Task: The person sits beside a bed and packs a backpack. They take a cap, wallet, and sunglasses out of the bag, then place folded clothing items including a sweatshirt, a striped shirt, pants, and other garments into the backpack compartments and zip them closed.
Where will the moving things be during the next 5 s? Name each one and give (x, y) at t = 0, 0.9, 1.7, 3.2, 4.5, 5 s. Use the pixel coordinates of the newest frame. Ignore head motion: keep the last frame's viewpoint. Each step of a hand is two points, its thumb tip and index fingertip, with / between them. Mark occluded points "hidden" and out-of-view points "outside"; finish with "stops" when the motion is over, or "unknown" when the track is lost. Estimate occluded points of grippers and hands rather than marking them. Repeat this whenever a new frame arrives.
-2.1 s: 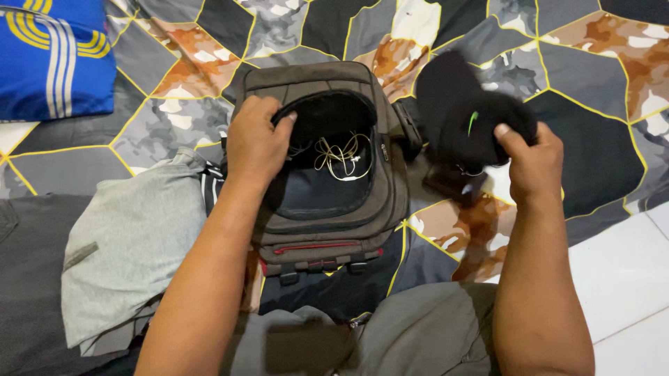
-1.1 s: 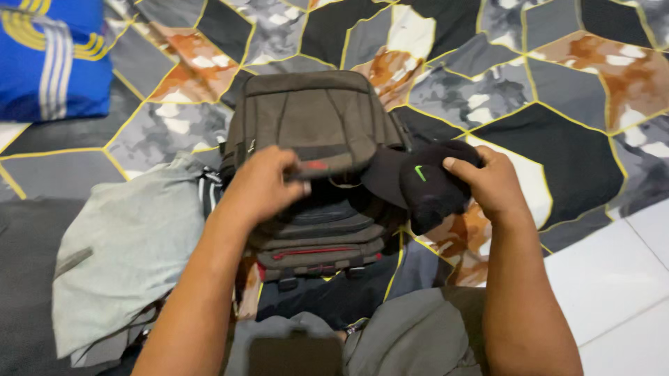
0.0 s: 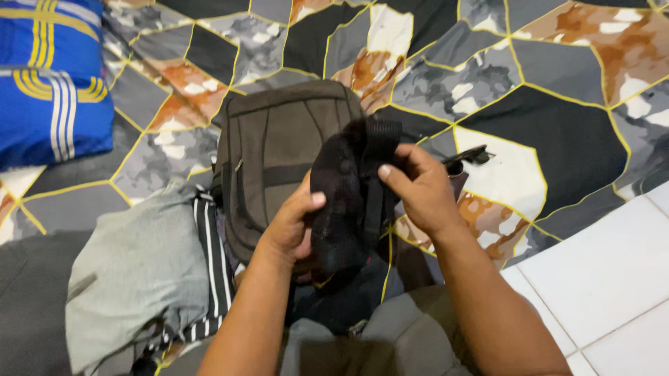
black baseball cap: (350, 193) (374, 186) (379, 175) (347, 163) (375, 152) (390, 134)
gray-brown backpack: (291, 172) (291, 172) (291, 172) (291, 172) (300, 184) (289, 189)
left hand: (322, 199)/(339, 162) (358, 214)/(334, 136) (324, 182)/(348, 133) (320, 170)/(317, 161) (287, 232)/(286, 224) (249, 138)/(246, 137)
right hand: (382, 170)/(380, 154) (391, 154)/(396, 142) (388, 165)/(387, 151) (404, 189)/(404, 136) (397, 166)/(401, 147) (414, 152)/(418, 139)

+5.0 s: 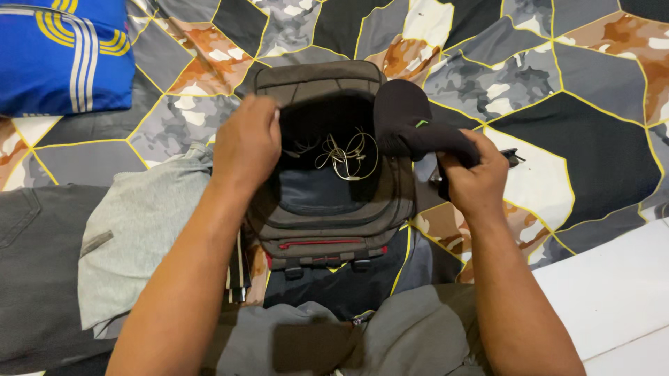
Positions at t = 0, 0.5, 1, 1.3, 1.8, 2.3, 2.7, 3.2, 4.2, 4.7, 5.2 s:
black baseball cap: (418, 127) (323, 175) (304, 183) (309, 175) hidden hidden hidden hidden hidden hidden hidden
left hand: (276, 114)/(273, 112) (287, 87)/(286, 86) (286, 93)/(285, 90) (293, 100)/(292, 97) (294, 107)/(294, 104) (294, 110)/(294, 107) (297, 114)/(298, 112) (295, 118)/(295, 116) (311, 219)/(310, 183) (309, 214)/(303, 193) (309, 239)/(309, 222)
right hand: (441, 149)/(447, 135) (365, 193)/(354, 164) (333, 182)/(319, 161) (339, 166)/(328, 148) (330, 152)/(332, 130) (329, 133)/(327, 118) (338, 132)/(326, 107) (342, 138)/(339, 119) (370, 196)/(374, 180) (383, 189)/(381, 177) (400, 187)/(399, 178)

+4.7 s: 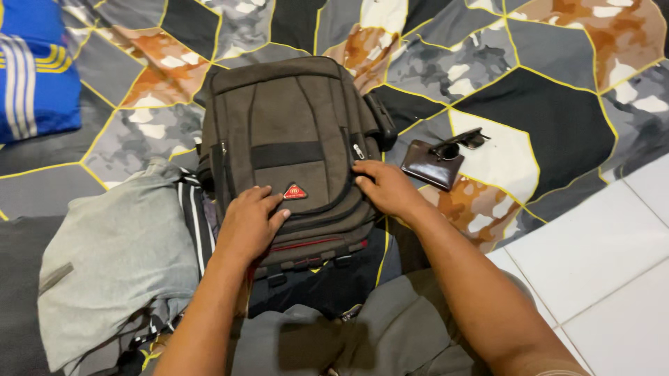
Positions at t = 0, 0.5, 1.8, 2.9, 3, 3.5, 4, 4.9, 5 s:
left hand: (288, 215)/(279, 194) (291, 241)/(289, 223) (302, 222)/(299, 217) (327, 233)/(319, 212) (327, 234)/(320, 213) (323, 232)/(317, 207) (329, 216)/(322, 205) (357, 203)/(349, 207) (355, 205)/(348, 210)
right hand: (359, 181)/(355, 169) (375, 177)/(374, 168) (368, 182)/(366, 173) (369, 149)/(373, 143) (372, 146)/(376, 141) (389, 156)/(388, 153) (368, 188)/(370, 188) (361, 197)/(350, 186) (362, 196)/(354, 189)

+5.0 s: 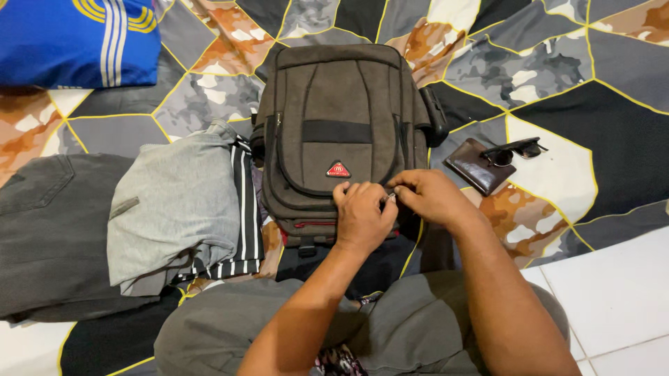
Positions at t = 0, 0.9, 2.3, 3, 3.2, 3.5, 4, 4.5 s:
black sunglasses: (512, 153) (512, 153) (512, 153) (512, 153) (521, 148) (525, 149) (519, 133) hidden
left hand: (392, 197)/(383, 201) (289, 200)/(282, 201) (285, 129)/(274, 126) (301, 184)/(303, 153) (305, 186)/(307, 153) (305, 186)/(313, 149) (318, 170)/(330, 133) (326, 168)/(341, 133)
right hand: (399, 191)/(392, 183) (401, 170)/(402, 160) (389, 182)/(405, 139) (427, 172)/(434, 157) (487, 150)/(499, 136) (503, 151)/(522, 142) (528, 147)/(534, 138) (375, 170)/(373, 155)

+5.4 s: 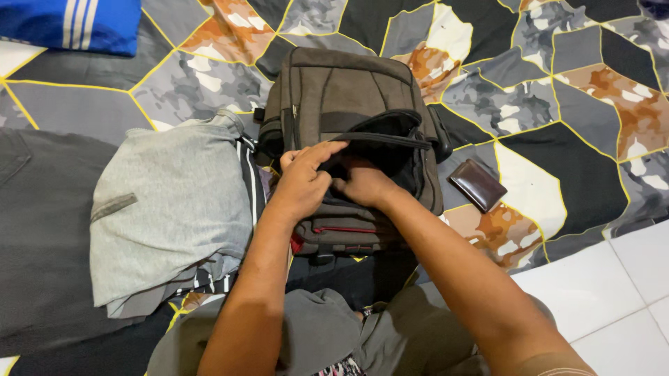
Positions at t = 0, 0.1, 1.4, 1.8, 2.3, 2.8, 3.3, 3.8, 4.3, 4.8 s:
black oblong case: (440, 133) (440, 133) (440, 133) (436, 131) (450, 160) (458, 175) (429, 181) (377, 188) hidden hidden
left hand: (323, 179)/(345, 147) (319, 179)/(342, 147) (309, 185)/(315, 148) (309, 186)/(319, 147) (308, 184)/(321, 145) (309, 183)/(322, 142) (318, 178)/(333, 136) (322, 177)/(338, 137) stops
right hand: (331, 182)/(328, 159) (328, 182)/(324, 164) (426, 158)/(427, 157) (424, 154)/(436, 149) (463, 173)/(464, 162) (474, 181)/(487, 164) (434, 192)/(455, 171) (385, 216)/(386, 193) (372, 187)/(365, 169) (347, 176)/(356, 145)

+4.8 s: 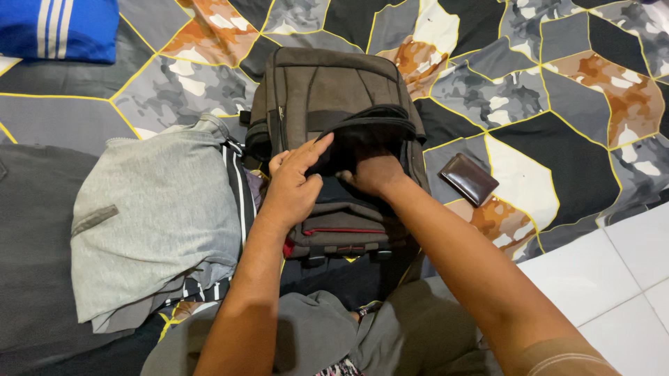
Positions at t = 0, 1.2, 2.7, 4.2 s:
brown leather wallet: (468, 179) (455, 177) (374, 196) hidden
left hand: (315, 180)/(330, 139) (294, 184)/(303, 144) (309, 178)/(322, 137) (307, 183)/(330, 158)
right hand: (339, 175)/(347, 142) (447, 196)/(459, 176) (395, 213)/(384, 188) (360, 192)/(356, 179)

